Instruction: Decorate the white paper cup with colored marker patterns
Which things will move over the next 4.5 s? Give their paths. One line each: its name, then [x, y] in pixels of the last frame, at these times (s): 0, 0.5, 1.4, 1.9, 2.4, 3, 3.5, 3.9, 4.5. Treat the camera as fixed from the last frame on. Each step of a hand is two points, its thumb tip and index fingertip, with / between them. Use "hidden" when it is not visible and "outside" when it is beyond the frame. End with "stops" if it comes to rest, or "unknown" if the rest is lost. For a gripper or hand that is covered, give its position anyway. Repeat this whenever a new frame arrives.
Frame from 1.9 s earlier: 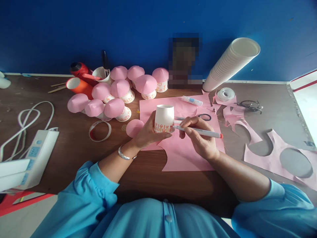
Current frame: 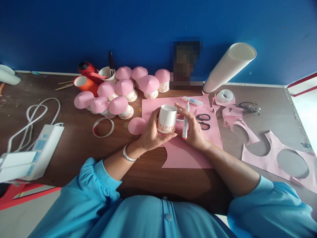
white paper cup with drawn pattern: [167, 119] [166, 119] [158, 128] stops
white marker with red end: [186, 121] [183, 123] [190, 123] [198, 129] [187, 109] [184, 106] [181, 110] [175, 107] [180, 100]
red marker cap: hidden hidden [158, 114] [158, 114] [154, 108] [155, 107] [158, 109] [156, 109] [167, 95]
left hand: [177, 135]/[166, 109] [175, 132]/[166, 108] [158, 142]/[148, 115] [150, 118]/[149, 111] [155, 111]/[155, 111] [157, 108]/[159, 107] [161, 110]/[163, 108] [159, 109]/[160, 109] [157, 105]/[161, 100]
right hand: [170, 132]/[177, 111] [173, 128]/[174, 111] [178, 124]/[178, 112] [187, 120]/[180, 112] [180, 105]/[179, 109] [177, 105]/[178, 109] [171, 109]/[172, 110] [179, 106]/[178, 108] [180, 103]/[178, 101]

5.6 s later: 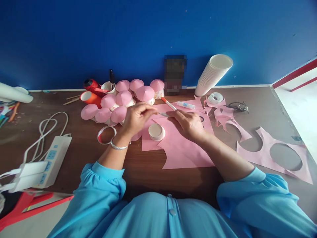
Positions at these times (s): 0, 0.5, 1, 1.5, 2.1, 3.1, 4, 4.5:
white paper cup with drawn pattern: [157, 132] [157, 132] [157, 133] [159, 120] stops
white marker with orange end: [171, 116] [176, 120] [175, 124] [178, 121] [175, 123] [181, 140] stops
orange marker cap: [156, 112] [150, 118] [147, 116] stops
left hand: [153, 110]/[153, 112] [151, 119]/[155, 116] [158, 143]/[157, 126] [162, 127]/[168, 115] [167, 137]/[163, 113] [166, 132]/[160, 117] [167, 133]/[161, 117] [168, 134]/[161, 117]
right hand: [171, 118]/[167, 116] [175, 116]/[170, 115] [167, 126]/[170, 120] [167, 134]/[171, 118] [163, 136]/[168, 120] [172, 137]/[168, 136] stops

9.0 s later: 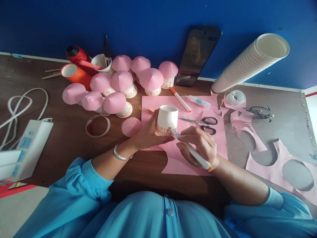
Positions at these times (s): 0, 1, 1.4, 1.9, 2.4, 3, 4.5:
white marker with orange end: [193, 151] [194, 150] [195, 150] [194, 150] [194, 151] [193, 156] [197, 145]
left hand: [176, 139]/[168, 113] [175, 137]/[168, 114] [175, 137]/[167, 113] [175, 137]/[168, 113] [175, 136]/[167, 112] [175, 137]/[168, 112] [169, 132]/[166, 112]
right hand: [179, 141]/[178, 141] [181, 140]/[178, 137] [181, 138]/[180, 138] [182, 139]/[178, 137] [181, 139]/[178, 138] [179, 146]/[178, 146] [183, 141]/[184, 134]

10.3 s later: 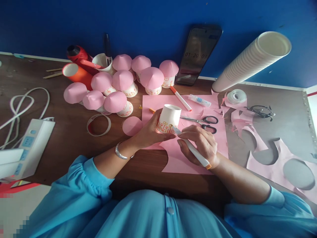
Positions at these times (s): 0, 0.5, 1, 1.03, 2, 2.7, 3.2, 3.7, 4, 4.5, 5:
left hand: [178, 135]/[171, 112] [177, 135]/[171, 113] [177, 134]/[170, 113] [177, 134]/[170, 113] [176, 134]/[170, 111] [171, 131]/[169, 112] stops

